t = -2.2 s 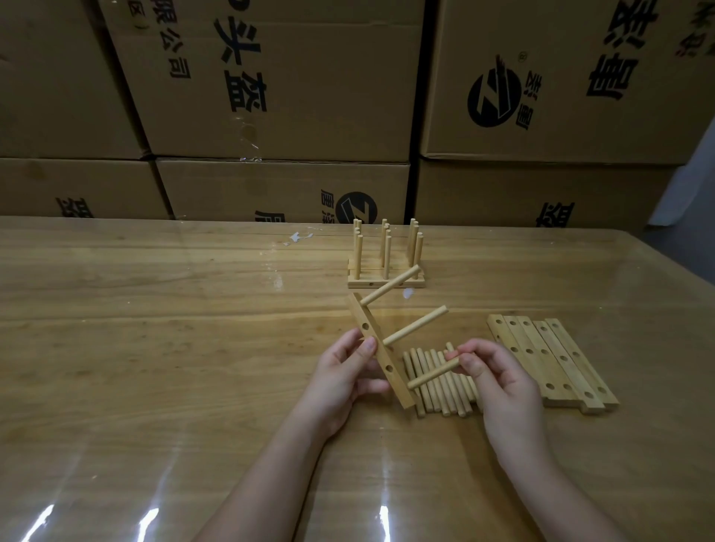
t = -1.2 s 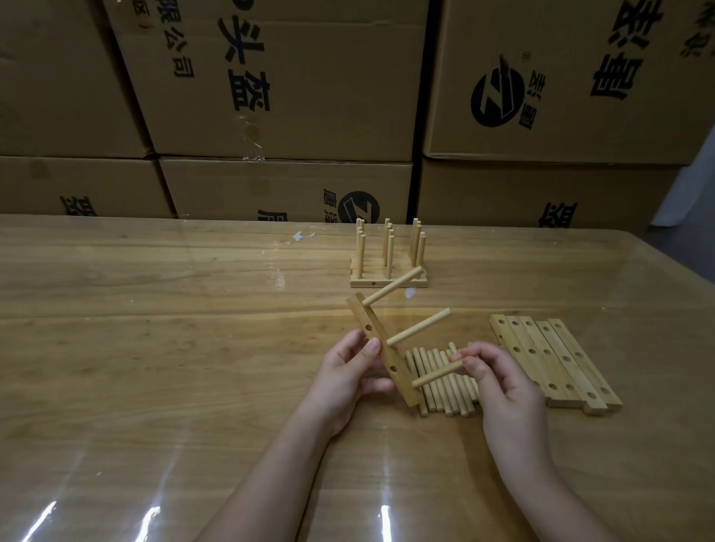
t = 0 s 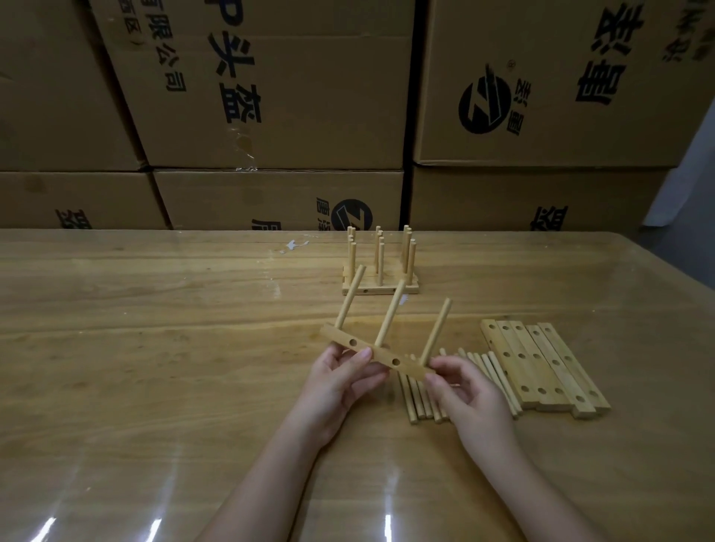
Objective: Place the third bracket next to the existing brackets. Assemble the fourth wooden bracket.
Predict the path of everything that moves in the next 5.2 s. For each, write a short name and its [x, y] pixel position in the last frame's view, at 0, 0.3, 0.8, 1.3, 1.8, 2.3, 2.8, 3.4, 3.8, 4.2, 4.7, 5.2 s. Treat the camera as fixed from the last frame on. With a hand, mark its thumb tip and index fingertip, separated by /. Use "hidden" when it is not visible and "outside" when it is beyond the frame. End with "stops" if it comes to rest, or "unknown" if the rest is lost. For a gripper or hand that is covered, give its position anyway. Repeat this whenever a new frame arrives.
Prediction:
wooden bracket with three pegs: [380, 344] [405, 347] [403, 356] [386, 324] [382, 293] [380, 288] [380, 282] stops
wooden bar with holes: [574, 365] [574, 365] [574, 365] [574, 365] [574, 365] [574, 365] [574, 365] [574, 365] [574, 365] [565, 358] [578, 341] [384, 372]
left hand: [369, 351]/[373, 341] [361, 349]/[362, 339] [359, 370]/[359, 348] [347, 342]/[340, 321] [352, 304]/[344, 290] [370, 293]/[336, 286] [371, 287]/[341, 291] [355, 292]/[335, 277] [364, 340]/[364, 323] [361, 360]/[366, 347] [375, 361]/[381, 352] [381, 359]/[392, 366]
right hand: [425, 381]/[426, 365] [460, 359]/[461, 349] [457, 361]/[454, 350] [457, 361]/[453, 348] [450, 370]/[441, 362] [449, 369]/[440, 362] [449, 370]/[441, 364] [450, 366]/[442, 359] [499, 365]/[494, 345] [552, 371]/[573, 357] [585, 345]/[588, 327] [390, 400]/[380, 379]

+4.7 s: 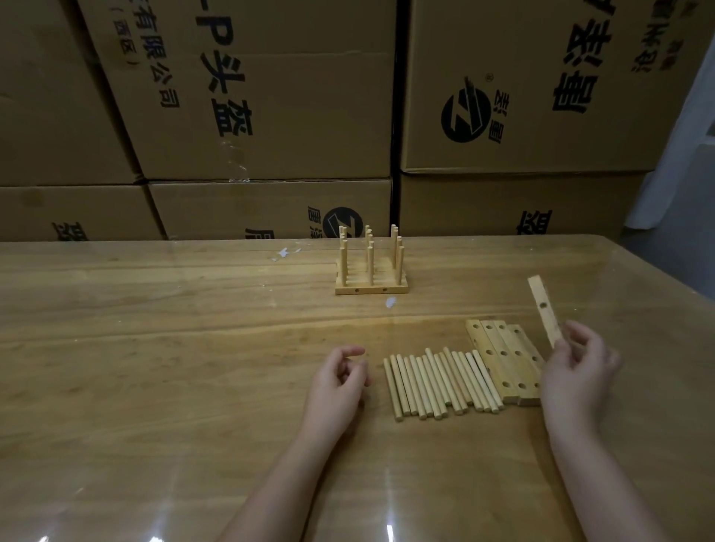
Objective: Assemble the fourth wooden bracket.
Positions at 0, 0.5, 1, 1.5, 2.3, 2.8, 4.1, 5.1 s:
wooden bar with holes: [556, 338] [369, 370] [343, 356] [346, 358] [356, 358] [375, 370] [381, 378] [371, 368]
wooden dowel: [392, 389] [392, 389] [392, 389] [381, 396] [380, 390] [433, 350] [439, 362] [429, 346]
left hand: [362, 361]/[368, 351] [367, 359]/[378, 364] [335, 341]/[361, 347] [336, 343]/[362, 346] [350, 345]/[373, 339] [372, 355]/[391, 345] [381, 365]/[399, 353] [372, 355]/[387, 346]
right hand: [562, 341]/[565, 323] [375, 396]/[365, 376] [378, 407]/[384, 372] [377, 407]/[388, 396] [371, 401]/[363, 394] [434, 361]/[427, 346] [436, 370]/[432, 352] [442, 360]/[437, 362]

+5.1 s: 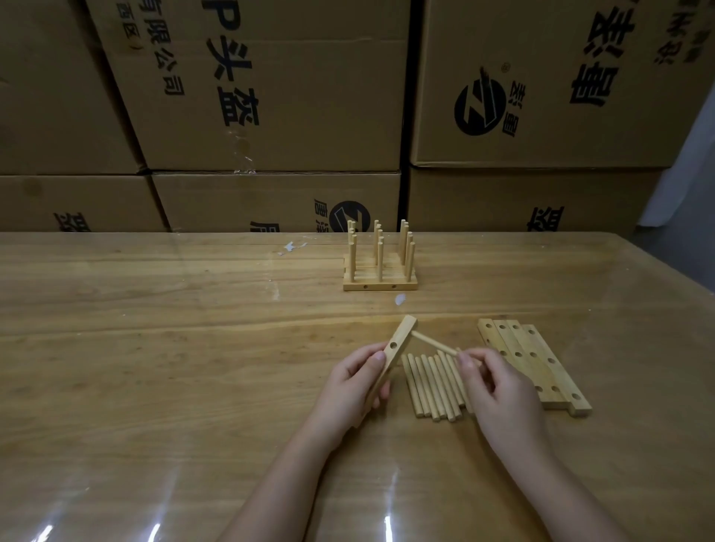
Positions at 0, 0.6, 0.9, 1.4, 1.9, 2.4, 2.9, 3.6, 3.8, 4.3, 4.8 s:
wooden bar with holes: [383, 368] [383, 372] [382, 375] [373, 363] [348, 349] [355, 351] [350, 350] [356, 350] [363, 348] [394, 373] [397, 381]
wooden dowel: [442, 346] [442, 351] [443, 352] [427, 323] [359, 285] [373, 288] [362, 287] [373, 287] [368, 280] [399, 299] [415, 309]
wooden dowel: [411, 386] [411, 386] [411, 386] [411, 386] [411, 386] [395, 392] [411, 387] [430, 376] [434, 367] [440, 365] [446, 365]
left hand: [384, 355]/[399, 345] [384, 359]/[398, 345] [384, 361]/[400, 345] [371, 347]/[385, 337] [340, 334]/[361, 330] [346, 336]/[366, 333] [340, 336]/[362, 333] [348, 335]/[372, 336] [358, 340]/[380, 338] [392, 366]/[405, 364] [398, 379]/[408, 373]
right hand: [459, 362]/[451, 364] [466, 360]/[464, 386] [470, 362]/[465, 387] [499, 344]/[479, 352] [394, 420]/[388, 397] [406, 426]/[406, 415] [416, 382]/[418, 380] [418, 385]/[410, 381] [442, 365]/[416, 364] [440, 364]/[422, 362] [440, 365]/[425, 363]

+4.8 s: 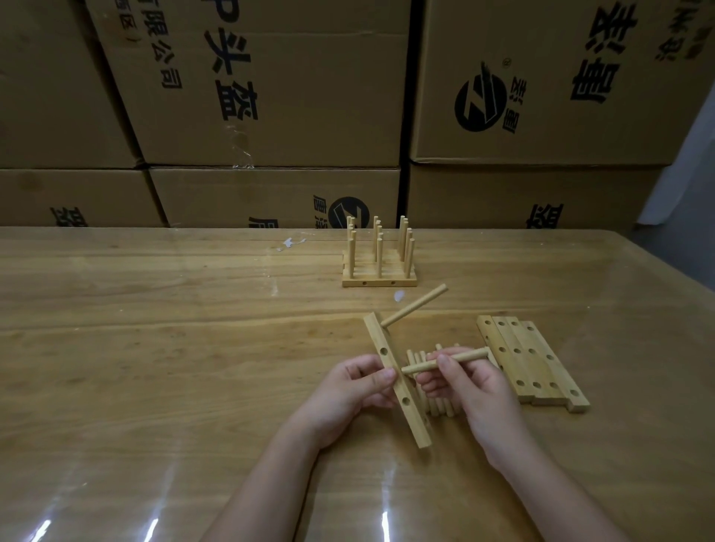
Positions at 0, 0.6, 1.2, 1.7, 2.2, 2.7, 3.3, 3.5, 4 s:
wooden bar with holes: [397, 377] [399, 380] [383, 357] [373, 347] [354, 336] [367, 340] [361, 336] stops
wooden dowel: [414, 305] [422, 310] [373, 286] [354, 281] [323, 279] [333, 283] [315, 288] stops
wooden dowel: [446, 361] [444, 362] [410, 322] [393, 308] [359, 293] [379, 301] [361, 295] stops
wooden dowel: [415, 380] [415, 380] [415, 380] [415, 380] [399, 378] [411, 385] [403, 383] [415, 381] [432, 376]
left hand: [397, 374]/[407, 369] [400, 374]/[412, 369] [381, 349]/[390, 352] [367, 342]/[384, 340] [347, 331]/[361, 328] [362, 339]/[372, 336] [358, 340]/[360, 338] stops
right hand: [440, 361]/[424, 359] [436, 365]/[423, 363] [460, 371]/[463, 350] [454, 371]/[458, 356] [390, 418]/[379, 391] [409, 420]/[405, 404] [421, 387]/[416, 358] [430, 375]/[434, 345] [428, 370]/[426, 372]

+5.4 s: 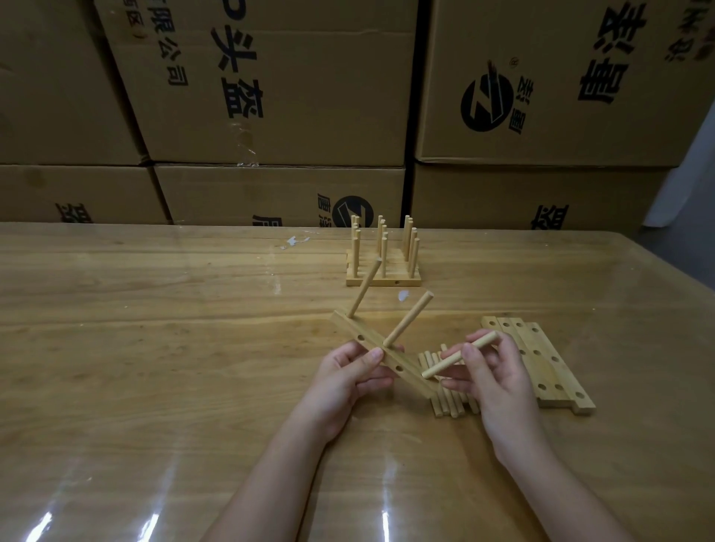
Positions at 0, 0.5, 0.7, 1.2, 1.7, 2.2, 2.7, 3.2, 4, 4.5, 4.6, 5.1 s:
wooden bar with holes: [384, 353] [387, 356] [387, 357] [384, 351] [378, 353] [355, 373] [362, 368] [390, 360] [386, 365] [390, 367] [393, 368] [401, 372]
wooden dowel: [364, 287] [372, 293] [374, 294] [358, 287] [335, 302] [315, 312] [320, 310] [342, 315] [341, 318] [347, 318] [350, 319] [359, 320]
wooden dowel: [408, 320] [415, 326] [416, 327] [404, 313] [386, 315] [363, 332] [367, 324] [388, 318] [383, 322] [391, 324] [393, 325] [405, 330]
wooden dowel: [459, 355] [452, 359] [453, 358] [445, 338] [433, 326] [407, 351] [411, 336] [434, 319] [429, 322] [436, 325] [439, 327] [451, 333]
left hand: [381, 351]/[392, 348] [385, 357]/[392, 352] [386, 357]/[396, 350] [381, 349]/[392, 349] [357, 330]/[368, 316] [302, 316]/[319, 330] [314, 316]/[328, 333] [346, 325]/[357, 329] [341, 329]/[354, 335] [347, 330]/[361, 335] [348, 331]/[363, 334] [359, 333]/[371, 338]
right hand: [468, 346]/[463, 341] [454, 355]/[448, 353] [454, 356]/[446, 353] [433, 368]/[431, 356] [426, 375]/[424, 360] [390, 405]/[395, 391] [405, 391]/[404, 380] [446, 362]/[436, 351] [439, 367]/[430, 354] [448, 363]/[434, 350] [450, 361]/[436, 348] [445, 361]/[436, 367]

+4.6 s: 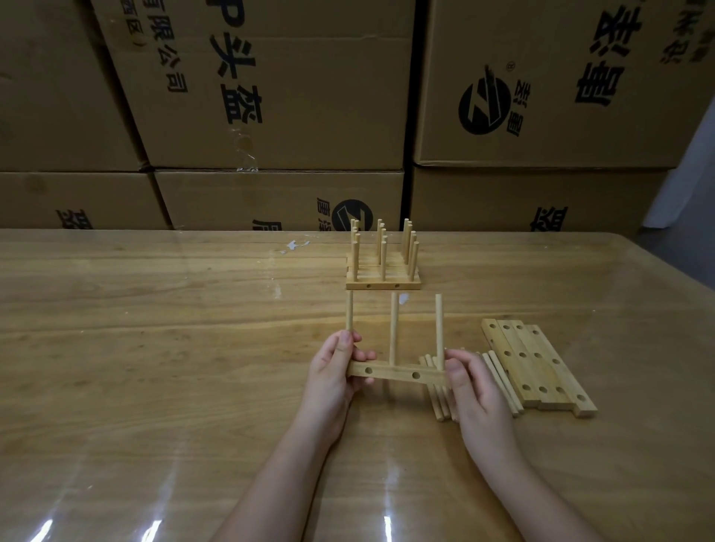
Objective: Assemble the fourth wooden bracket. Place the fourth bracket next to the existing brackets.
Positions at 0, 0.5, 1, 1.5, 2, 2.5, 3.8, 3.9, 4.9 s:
wooden bar with holes: [393, 372] [401, 376] [419, 363] [421, 362] [377, 323] [388, 290] [386, 287] [387, 286] [391, 290]
wooden dowel: [350, 323] [359, 325] [375, 317] [373, 332] [342, 297] [358, 265] stops
wooden dowel: [393, 329] [404, 334] [419, 322] [417, 325] [378, 296] [390, 266] stops
wooden dowel: [439, 331] [451, 337] [469, 326] [462, 317] [412, 295] [420, 265] stops
left hand: [349, 335]/[363, 339] [359, 337]/[372, 342] [375, 351]/[370, 329] [373, 375]/[371, 359] [340, 327]/[333, 312] [357, 293]/[350, 283] [375, 285]/[338, 280] [376, 284]/[339, 278] [380, 353]/[385, 348]
right hand: [450, 365]/[437, 352] [446, 364]/[437, 371] [468, 353]/[456, 355] [468, 351]/[467, 340] [449, 364]/[443, 357] [440, 373]/[424, 367] [451, 378]/[430, 378] [451, 377]/[429, 378] [457, 371]/[437, 373]

